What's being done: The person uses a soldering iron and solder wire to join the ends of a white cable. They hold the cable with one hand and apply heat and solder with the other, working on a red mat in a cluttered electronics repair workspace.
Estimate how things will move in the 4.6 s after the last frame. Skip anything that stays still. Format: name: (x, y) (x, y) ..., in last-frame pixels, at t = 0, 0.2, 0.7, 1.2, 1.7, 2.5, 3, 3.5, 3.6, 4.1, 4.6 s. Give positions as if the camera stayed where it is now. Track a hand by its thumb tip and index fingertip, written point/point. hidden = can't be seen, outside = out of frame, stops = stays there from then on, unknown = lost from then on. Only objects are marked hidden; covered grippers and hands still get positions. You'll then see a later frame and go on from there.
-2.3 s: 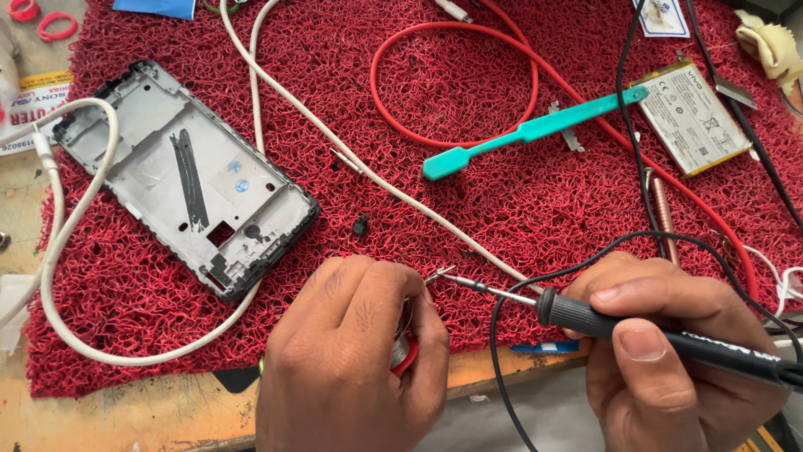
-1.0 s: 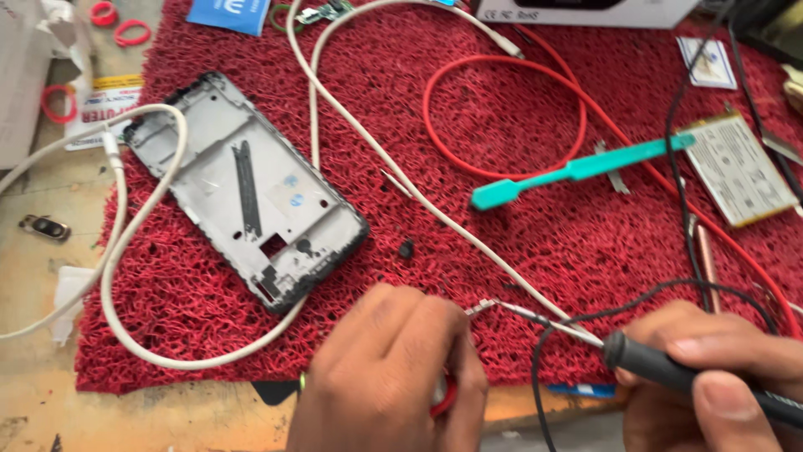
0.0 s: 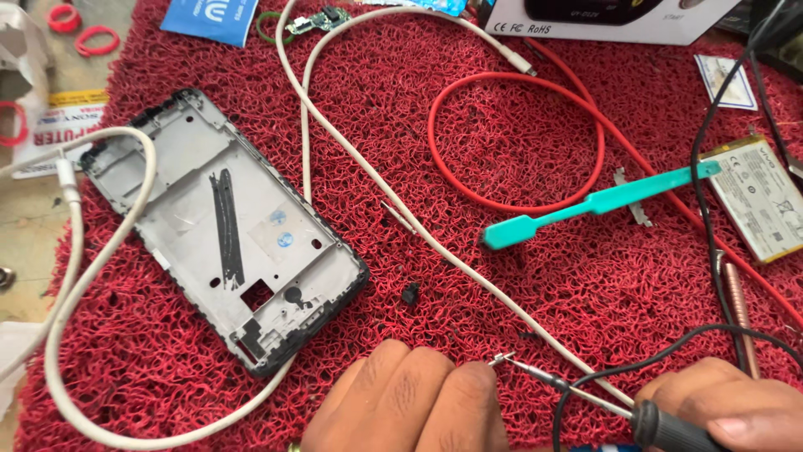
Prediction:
left hand: (480, 399)/(466, 383) (490, 402)/(471, 389) (492, 396)/(486, 378) (490, 383)/(488, 374) (485, 381)/(484, 377) (480, 382)/(480, 383) stops
right hand: (730, 417)/(718, 450) outside/(697, 420) outside/(716, 405) outside/(717, 404) (747, 445)/(715, 403) (749, 449)/(722, 403) stops

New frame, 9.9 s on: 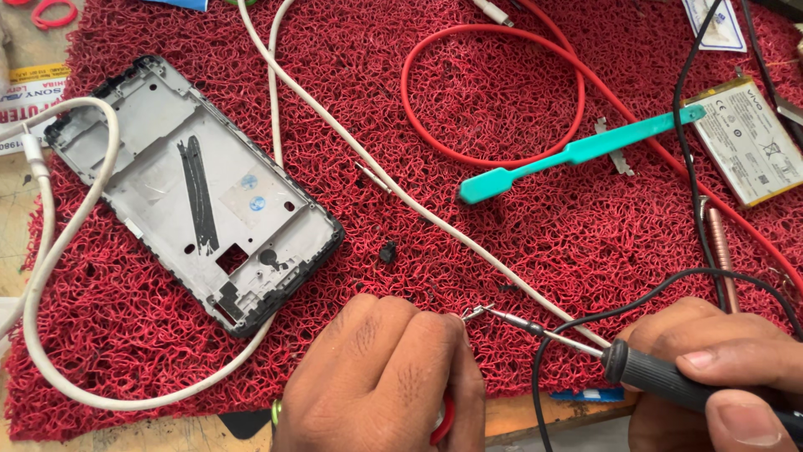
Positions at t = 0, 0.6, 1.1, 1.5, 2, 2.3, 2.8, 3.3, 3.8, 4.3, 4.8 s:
right hand: (735, 391)/(700, 349) (736, 392)/(698, 349) (735, 396)/(700, 356) (730, 395)/(698, 363) (730, 392)/(699, 368) (730, 395)/(699, 371) (731, 399)/(697, 373) (731, 399)/(697, 374) (728, 397)/(695, 370) (726, 398)/(691, 379) (728, 391)/(692, 379)

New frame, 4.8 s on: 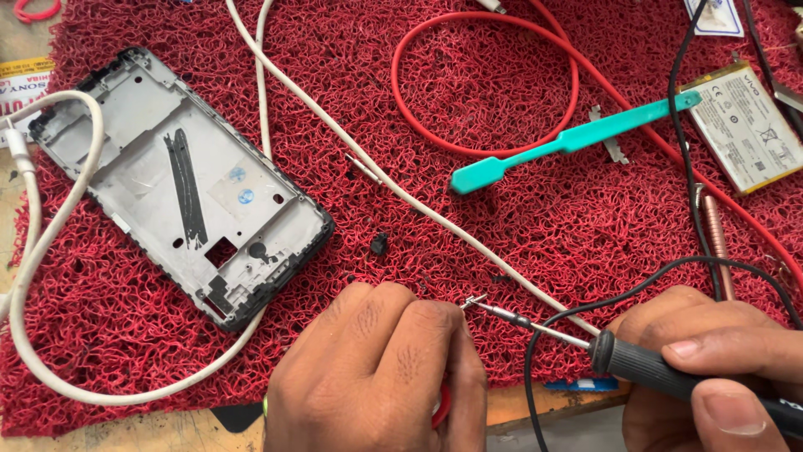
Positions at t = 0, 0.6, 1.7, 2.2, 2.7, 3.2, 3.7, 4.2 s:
left hand: (454, 330)/(444, 320) (456, 330)/(445, 320) (457, 330)/(446, 320) (456, 328)/(446, 319) (452, 331)/(436, 349) (448, 327)/(439, 336) stops

